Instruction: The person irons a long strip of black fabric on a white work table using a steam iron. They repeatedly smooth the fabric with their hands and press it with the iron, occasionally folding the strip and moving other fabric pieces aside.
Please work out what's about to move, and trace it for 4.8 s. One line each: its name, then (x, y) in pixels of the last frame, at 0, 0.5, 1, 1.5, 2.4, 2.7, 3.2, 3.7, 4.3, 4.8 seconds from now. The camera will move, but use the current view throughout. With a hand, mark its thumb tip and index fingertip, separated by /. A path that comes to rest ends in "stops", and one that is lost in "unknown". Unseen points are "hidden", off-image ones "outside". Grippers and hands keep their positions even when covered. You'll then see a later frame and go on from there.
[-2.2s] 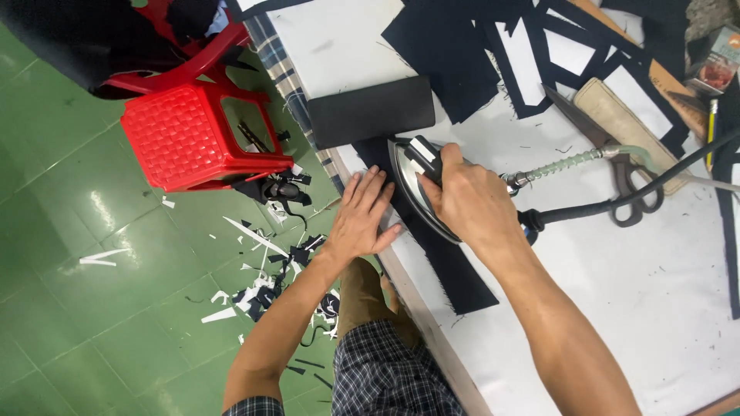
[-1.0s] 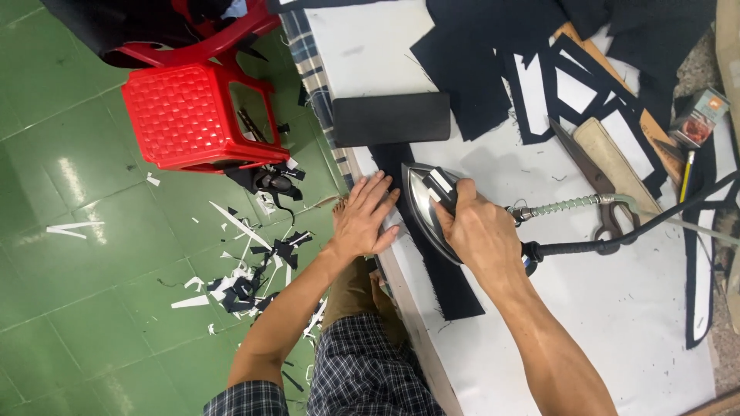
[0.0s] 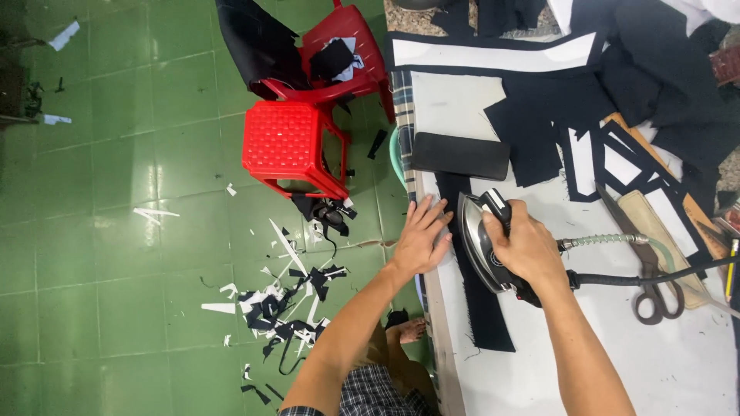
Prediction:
steam iron: (497, 243) (497, 245) (504, 245) (509, 240) (520, 254) (530, 295) outside outside (593, 405) (605, 342)
dark rectangular pressing block: (460, 156) (460, 156) (460, 156) (460, 156) (463, 154) (476, 197) (503, 292) (502, 292) (512, 275) (560, 168)
left hand: (452, 236)/(455, 215) (452, 236)/(455, 215) (454, 235)/(458, 214) (454, 235)/(459, 214) (464, 179)/(476, 143) (465, 222)/(496, 196) (479, 297)/(518, 302) (478, 302)/(516, 302) (490, 289)/(525, 286) (486, 216)/(500, 190)
right hand: (485, 217)/(508, 215) (487, 217)/(508, 203) (486, 221)/(508, 207) (489, 220)/(510, 208) (495, 237)/(516, 236) (502, 281)/(518, 278) outside outside (574, 396)/(608, 398) (591, 320)/(619, 335)

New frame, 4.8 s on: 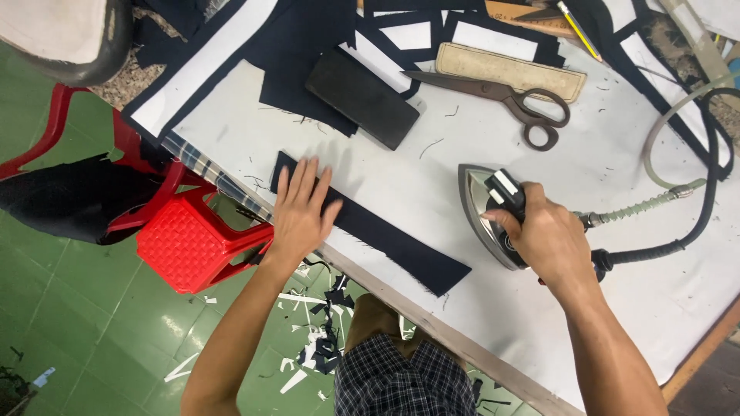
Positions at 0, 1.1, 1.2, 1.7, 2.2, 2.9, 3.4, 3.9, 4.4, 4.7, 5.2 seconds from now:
steam iron: (515, 222) (512, 201) (512, 201) (465, 245) (467, 239) (494, 249) (573, 267) (570, 263) (589, 251) stops
long black fabric strip: (370, 229) (370, 229) (370, 229) (370, 229) (370, 229) (370, 229) (370, 229) (370, 229) (316, 203) (318, 314) (392, 265)
dark rectangular pressing block: (362, 98) (362, 98) (362, 98) (362, 98) (362, 98) (362, 97) (409, 240) (427, 124) stops
left hand: (344, 200)/(332, 168) (424, 286)/(410, 243) (425, 287)/(409, 243) (420, 284)/(410, 244) (413, 287)/(407, 250) (338, 129)/(386, 100) (400, 264)/(439, 252) (398, 218)/(396, 202) (384, 264)/(381, 256) (321, 367)/(308, 363) (380, 299)/(374, 289)
right hand: (487, 216)/(524, 201) (502, 192)/(519, 161) (495, 182)/(516, 152) (434, 254)/(454, 226) (431, 253)/(444, 227) (457, 268)/(471, 244) (586, 242)/(618, 245) (564, 295)/(609, 276) (401, 305)/(440, 244) (325, 367)/(318, 363) (419, 250)/(420, 257)

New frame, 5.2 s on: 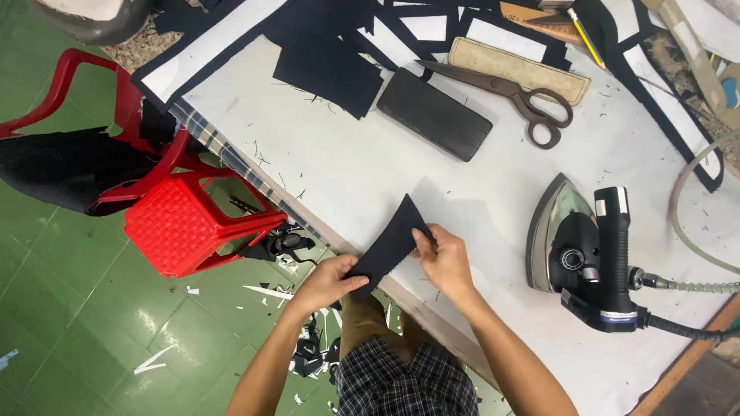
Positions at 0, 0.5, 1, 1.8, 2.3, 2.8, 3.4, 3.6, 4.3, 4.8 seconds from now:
steam iron: (584, 248) (584, 248) (584, 248) (584, 248) (572, 249) (485, 248) (478, 238) (477, 234) stops
long black fabric strip: (387, 248) (408, 228) (407, 226) (413, 230) (410, 226) (408, 223) (403, 219) stops
left hand: (372, 282)/(367, 273) (419, 252)/(414, 213) (419, 253)/(412, 212) (425, 259)/(415, 213) (426, 261)/(419, 221) (427, 263)/(418, 223) (425, 262)/(417, 223) (424, 261)/(417, 222) (411, 227)/(406, 197) (409, 227)/(405, 196)
right hand: (416, 235)/(415, 243) (417, 236)/(442, 218) (415, 246)/(422, 213) (536, 289)/(613, 267) (582, 234)/(597, 219) (472, 247)/(493, 213) (452, 244)/(472, 216) (450, 244)/(470, 214) stops

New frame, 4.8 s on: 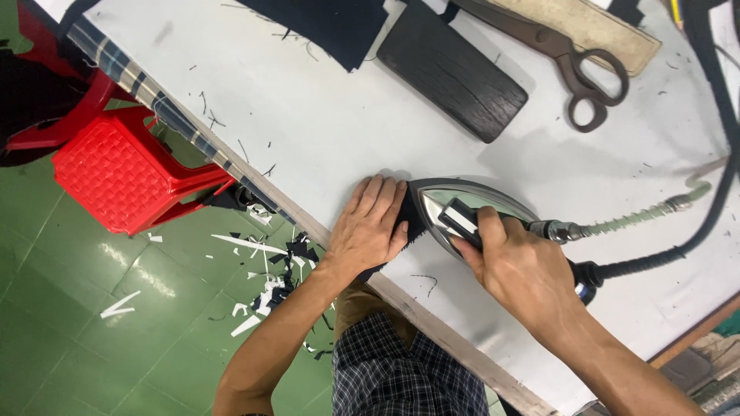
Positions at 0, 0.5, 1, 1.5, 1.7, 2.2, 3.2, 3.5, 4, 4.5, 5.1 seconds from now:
steam iron: (488, 229) (487, 231) (488, 233) (491, 230) (491, 233) (490, 228) (556, 297) (588, 289) stops
long black fabric strip: (405, 225) (395, 250) stops
dark rectangular pressing block: (452, 70) (452, 70) (452, 70) (452, 70) (458, 72) (254, 128) (412, 194) stops
left hand: (409, 222)/(406, 183) (401, 236)/(393, 203) (382, 226)/(377, 196) (406, 106)/(442, 75) (456, 116)/(503, 77) (284, 150)/(261, 107) (385, 206)/(458, 199) (391, 206)/(453, 197) (393, 206)/(452, 197) (410, 207)/(449, 196) (411, 208)/(448, 199)
right hand: (459, 246)/(485, 216) (459, 245)/(486, 210) (460, 245)/(483, 212) (456, 244)/(489, 216) (456, 245)/(490, 220) (464, 241)/(482, 209) (542, 317)/(556, 280) (587, 339)/(655, 306) (535, 320)/(537, 343) (359, 300)/(360, 263) (358, 298)/(357, 262)

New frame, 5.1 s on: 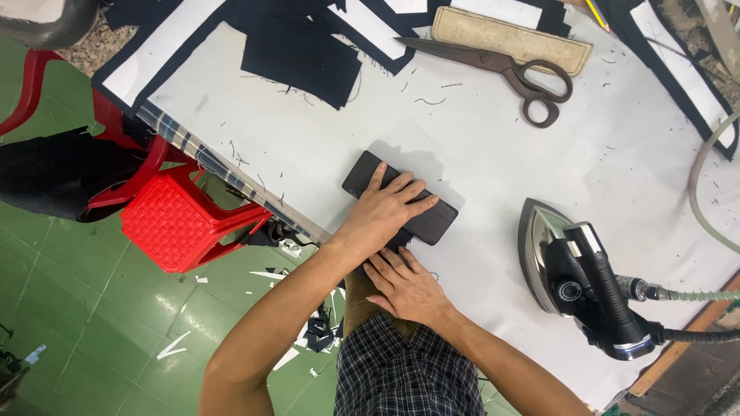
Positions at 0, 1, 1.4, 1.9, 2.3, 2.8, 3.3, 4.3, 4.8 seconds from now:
long black fabric strip: (391, 243) (391, 243) (394, 239) (291, 261) (340, 249) (346, 252) (361, 242) stops
dark rectangular pressing block: (400, 198) (309, 100) stops
left hand: (401, 213)/(431, 202) (397, 209)/(398, 189) (402, 224)/(406, 209) (230, 265)/(215, 247) (239, 276)/(236, 282) (256, 282)/(231, 278) (428, 273)/(422, 221) (429, 274)/(421, 219) (430, 272)/(427, 226)
right hand: (367, 297)/(362, 265) (366, 296)/(363, 265) (368, 296)/(367, 271) (377, 295)/(366, 279) (424, 222)/(418, 202) (415, 267)/(423, 229) (422, 257)/(424, 235) (423, 259)/(428, 227) (569, 330)/(616, 306)

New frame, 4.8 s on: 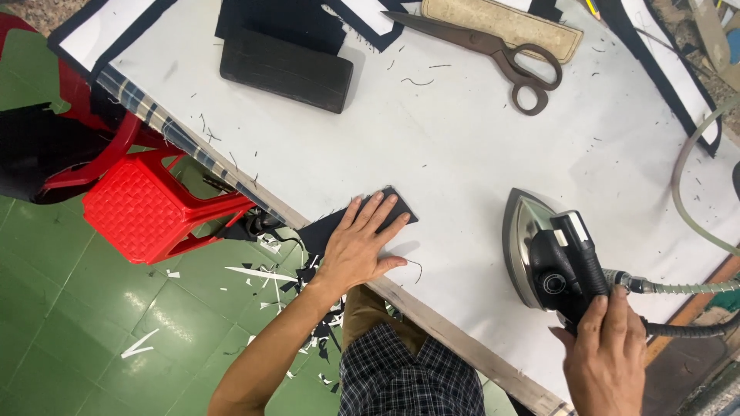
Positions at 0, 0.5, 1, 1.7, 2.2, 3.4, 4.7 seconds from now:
steam iron: (560, 261) (536, 261) (465, 248) (436, 212) (424, 203) stops
dark rectangular pressing block: (287, 72) (287, 72) (287, 72) (287, 72) (286, 68) (490, 315) (484, 313)
left hand: (410, 262)/(409, 213) (409, 262)/(408, 213) (399, 258)/(398, 210) (380, 260)/(370, 205) (308, 121)/(321, 61) (464, 312)/(458, 294) (426, 318)/(415, 296)
right hand: (553, 324)/(601, 298) (527, 270)/(555, 226) (437, 257)/(461, 225) (400, 212)/(425, 187) (384, 196)/(409, 175) (381, 203)/(400, 167) (380, 209)/(403, 172)

